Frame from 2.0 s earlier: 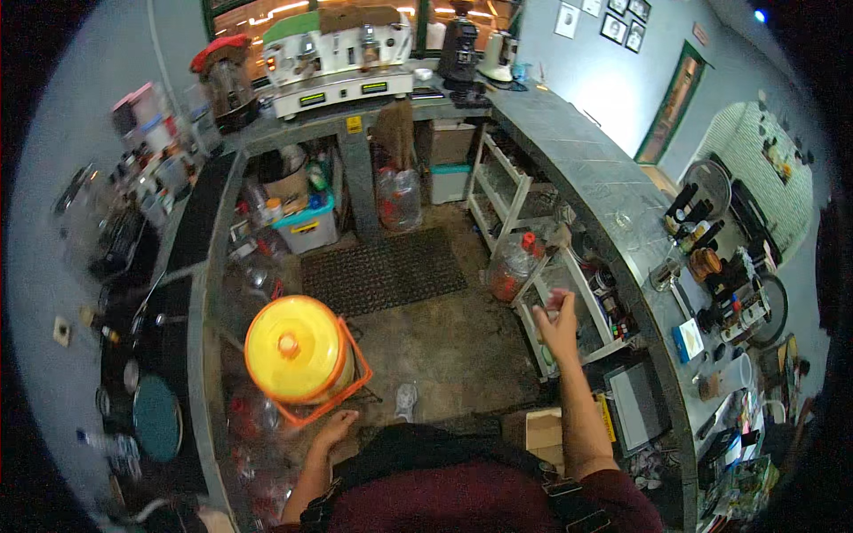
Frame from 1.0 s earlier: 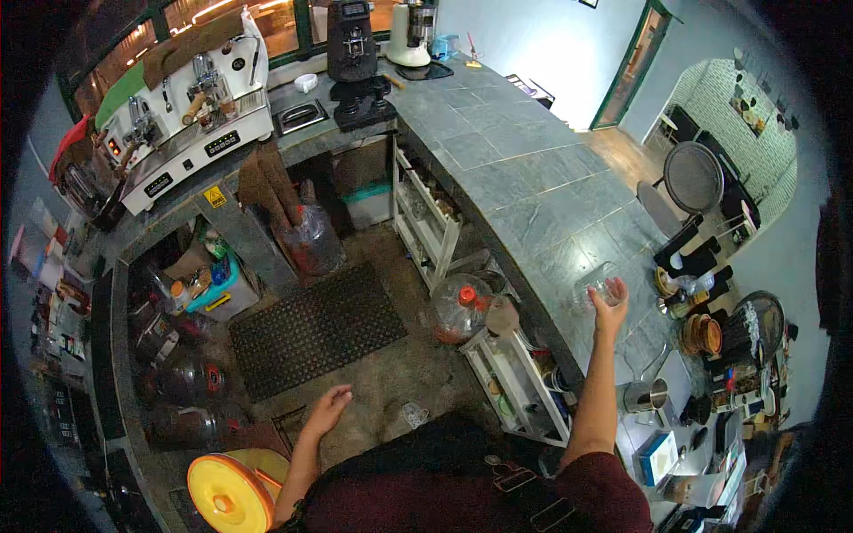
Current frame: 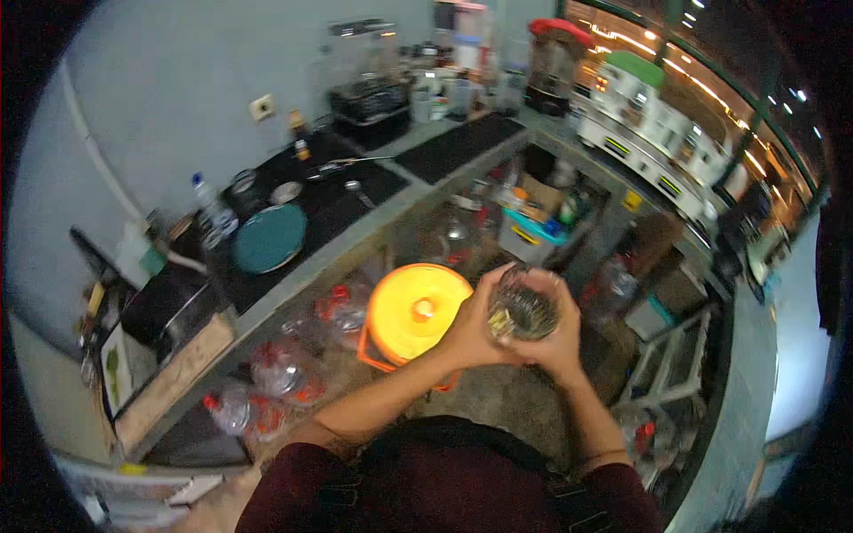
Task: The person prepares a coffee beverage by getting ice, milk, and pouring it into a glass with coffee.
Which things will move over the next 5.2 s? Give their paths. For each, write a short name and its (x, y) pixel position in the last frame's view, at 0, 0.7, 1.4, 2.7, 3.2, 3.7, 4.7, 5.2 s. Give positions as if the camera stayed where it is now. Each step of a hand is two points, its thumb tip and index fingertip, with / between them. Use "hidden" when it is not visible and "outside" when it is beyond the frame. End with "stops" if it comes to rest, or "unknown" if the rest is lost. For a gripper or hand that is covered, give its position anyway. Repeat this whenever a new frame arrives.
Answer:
clear textured drinking glass: (521, 309) (295, 318) (309, 306) (311, 308) (295, 319) (297, 326) (344, 300) (391, 288)
yellow and orange ice bucket lid: (421, 312) (425, 317) (456, 176) (422, 156) stops
metal ice scoop: hidden hidden (387, 302) (413, 330) (404, 288) (417, 343) (414, 313) (402, 255)
left hand: (530, 357)/(510, 267) (338, 362)/(294, 337) (350, 348)/(301, 333) (353, 355)/(313, 324) (326, 370)/(297, 332) (329, 373)/(299, 338) (371, 348)/(346, 313) (411, 333)/(397, 295)
right hand: (501, 339)/(529, 277) (420, 330)/(414, 304) (455, 166)/(459, 160) (452, 344)/(449, 336) (447, 305)/(449, 306) (449, 356)/(454, 355) (451, 332)/(449, 332) (455, 284)/(456, 285)

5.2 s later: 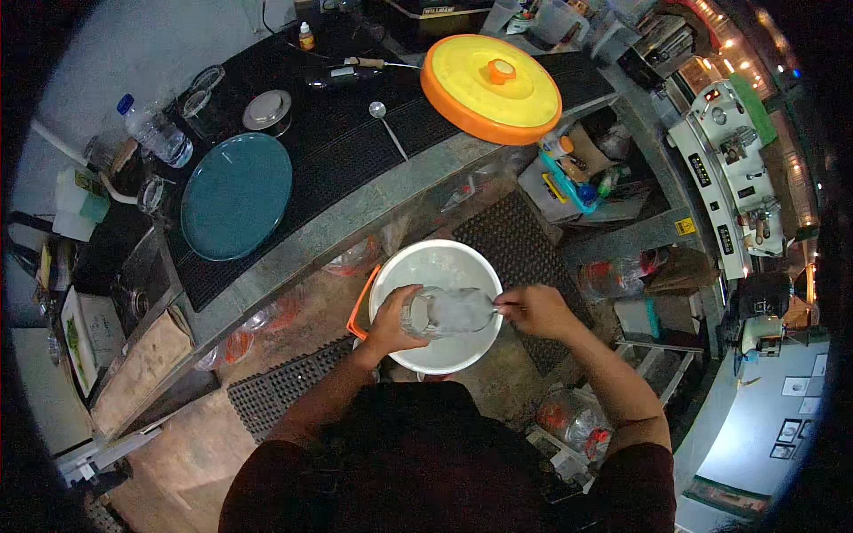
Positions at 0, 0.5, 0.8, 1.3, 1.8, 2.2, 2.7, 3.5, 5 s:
clear textured drinking glass: (422, 314) (440, 317) (439, 312) (440, 304) (440, 303) (433, 311) (388, 314) (348, 345) (320, 328)
yellow and orange ice bucket lid: (492, 88) (492, 88) (492, 88) (492, 88) (492, 88) (492, 88) (492, 88) (501, 90) (440, 305)
metal ice scoop: (465, 310) (494, 316) (476, 318) (490, 313) (491, 321) (469, 313) (433, 338) (429, 331) hidden
left hand: (425, 338)/(418, 287) (439, 344)/(428, 291) (437, 337)/(427, 283) (438, 329)/(427, 278) (442, 327)/(426, 276) (446, 331)/(420, 278) (408, 339)/(367, 289) (372, 375)/(327, 325) (351, 351)/(308, 292)
right hand: (502, 312)/(501, 305) (517, 332)/(519, 325) (500, 323)/(500, 319) (503, 324)/(507, 314) (508, 333)/(511, 317) (505, 335)/(502, 307) (453, 333)/(454, 327) (498, 78)/(519, 67) (431, 315)/(444, 293)

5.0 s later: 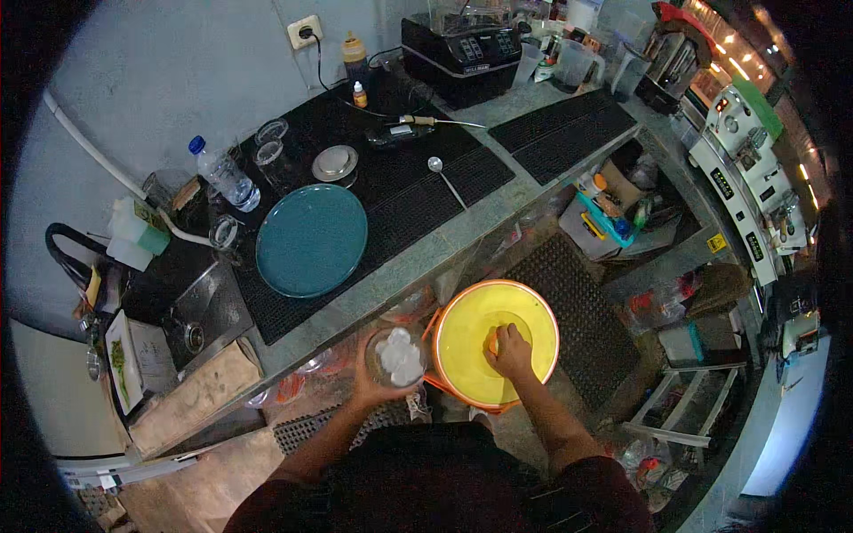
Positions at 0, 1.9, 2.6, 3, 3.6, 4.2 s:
clear textured drinking glass: (396, 357) (392, 217) (392, 217) hidden hidden hidden
left hand: (419, 383)/(379, 328) (363, 506)/(350, 503) (266, 501)/(265, 499) (160, 498)/(158, 494) unknown
right hand: (488, 353)/(499, 331) (380, 432)/(363, 414) (162, 501)/(148, 490) (107, 502)/(95, 493) unknown

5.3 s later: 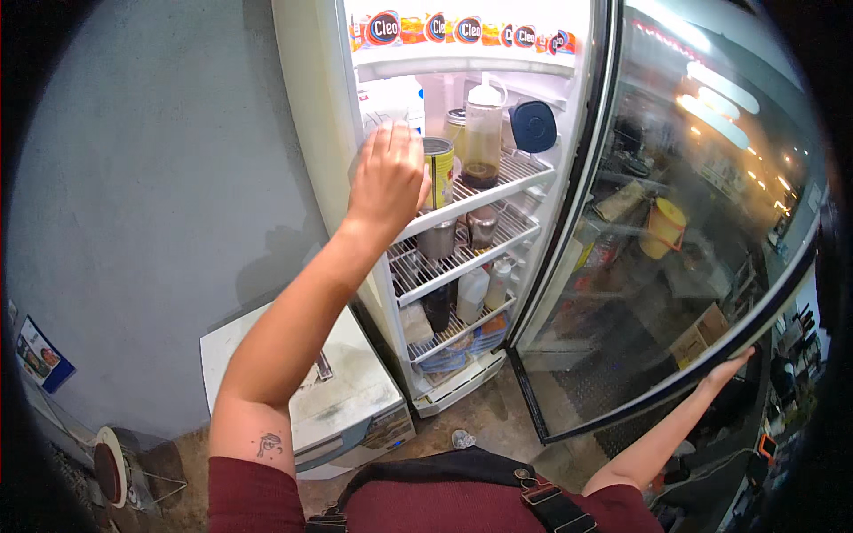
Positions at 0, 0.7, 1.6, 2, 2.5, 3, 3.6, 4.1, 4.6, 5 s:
glass fridge door: (673, 233) (636, 172) stops
Susu Segar milk carton: (386, 117) (389, 168) (354, 209) (329, 273) (326, 285) (350, 300) (337, 325) (342, 327) (341, 347) (339, 369)
Fresh Milk carton: hidden hidden (368, 139) (368, 139) (368, 139) (368, 139) (367, 144) (387, 163) (405, 169) (426, 167)
yellow tin can: (435, 173) (435, 173) (435, 173) (435, 173) (436, 169) (452, 159) (458, 152) stops
white milk carton screw cap: hidden hidden (338, 114) (297, 203) (297, 215) (321, 236) (304, 268) (308, 268) (305, 290) (301, 318)
left hand: (423, 171)/(411, 132) (403, 126)/(369, 83) (385, 191)/(281, 108) (341, 276)/(261, 200) (339, 286)/(271, 212) (361, 297)/(302, 231) (345, 320)/(287, 264) (346, 325)/(291, 264) (337, 343)/(287, 285) (337, 367)/(285, 317)
right hand: (752, 355)/(747, 341) (437, 194)/(464, 160) (441, 189)/(473, 156) (443, 184)/(476, 148) (423, 184)/(459, 155) (434, 180)/(471, 149) (369, 139)/(355, 89) (399, 181)/(388, 130) (386, 196)/(414, 132) (415, 196)/(454, 132)

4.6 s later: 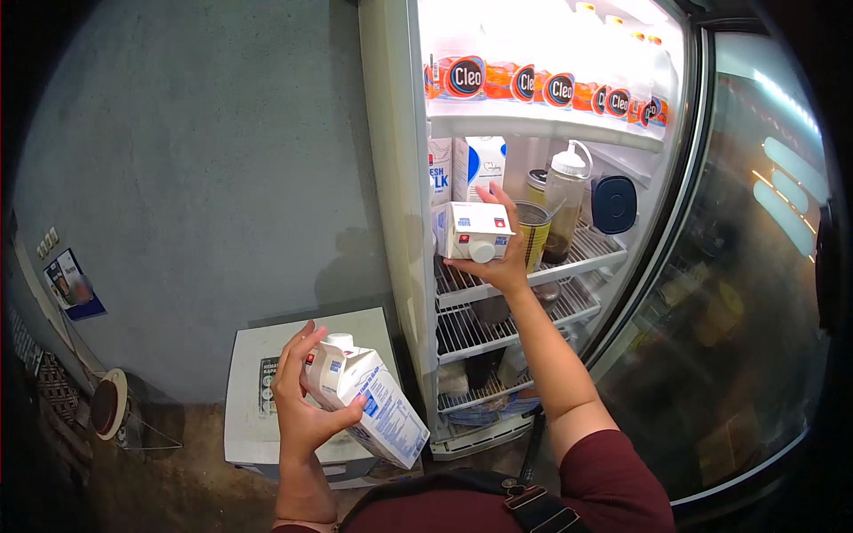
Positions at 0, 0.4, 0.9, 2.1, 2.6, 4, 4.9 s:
glass fridge door: (720, 286) (720, 286) (720, 286) (564, 298) (528, 257) hidden hidden
Susu Segar milk carton: (364, 400) (356, 417) (370, 446) (354, 462) (355, 458) (709, 316) (731, 261)
Fresh Milk carton: (473, 232) (495, 236) (554, 523) (496, 506) (425, 390) (735, 354) (743, 239)
white milk carton screw cap: (340, 342) (331, 365) (357, 391) (350, 417) hidden (713, 303) (727, 253)
left hand: (359, 402)/(322, 333) (353, 420)/(314, 360) (360, 447)/(338, 383) (347, 458)/(342, 406) (348, 453)/(343, 404) (707, 321)/(711, 297) (730, 266)/(724, 247)
right hand: (446, 259)/(488, 196) (475, 271)/(530, 206) outside/(647, 490) outside/(530, 448) (398, 400)/(446, 341) (723, 365)/(738, 356) (739, 238)/(746, 236)

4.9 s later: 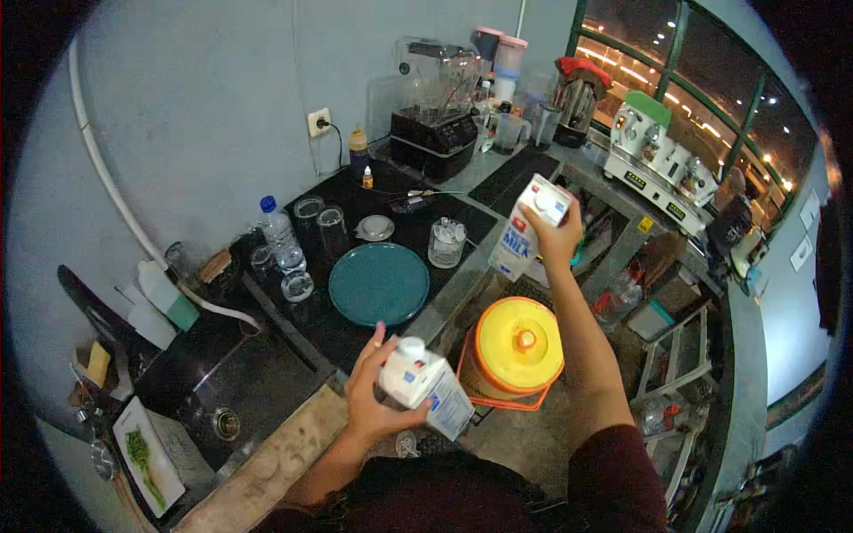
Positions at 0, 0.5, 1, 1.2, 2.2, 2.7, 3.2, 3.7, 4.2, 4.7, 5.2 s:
Susu Segar milk carton: (425, 388) (471, 275) (478, 254) (481, 247) (499, 265) (504, 232) (494, 212) (487, 203) (486, 207) stops
Fresh Milk carton: (529, 227) (486, 180) (481, 173) (484, 162) stops
white milk carton screw cap: (412, 349) (467, 249) (474, 234) (477, 227) (474, 238) (424, 247) (408, 266) stops
left hand: (427, 401)/(388, 338) (479, 297)/(453, 240) (489, 277)/(464, 226) (492, 269)/(465, 219) (480, 234)/(471, 232) (424, 240)/(417, 252) (404, 259)/(402, 273) (400, 263)/(397, 276) (406, 264)/(400, 276) stops
right hand: (522, 210)/(555, 190) (478, 172)/(499, 161) (471, 174)/(484, 153) (495, 186)/(521, 160) (497, 306)/(505, 250) (513, 244)/(495, 192) (502, 222)/(462, 192) (496, 212)/(455, 190) (493, 219)/(451, 188) (494, 226)/(454, 190) (495, 229)/(456, 190)

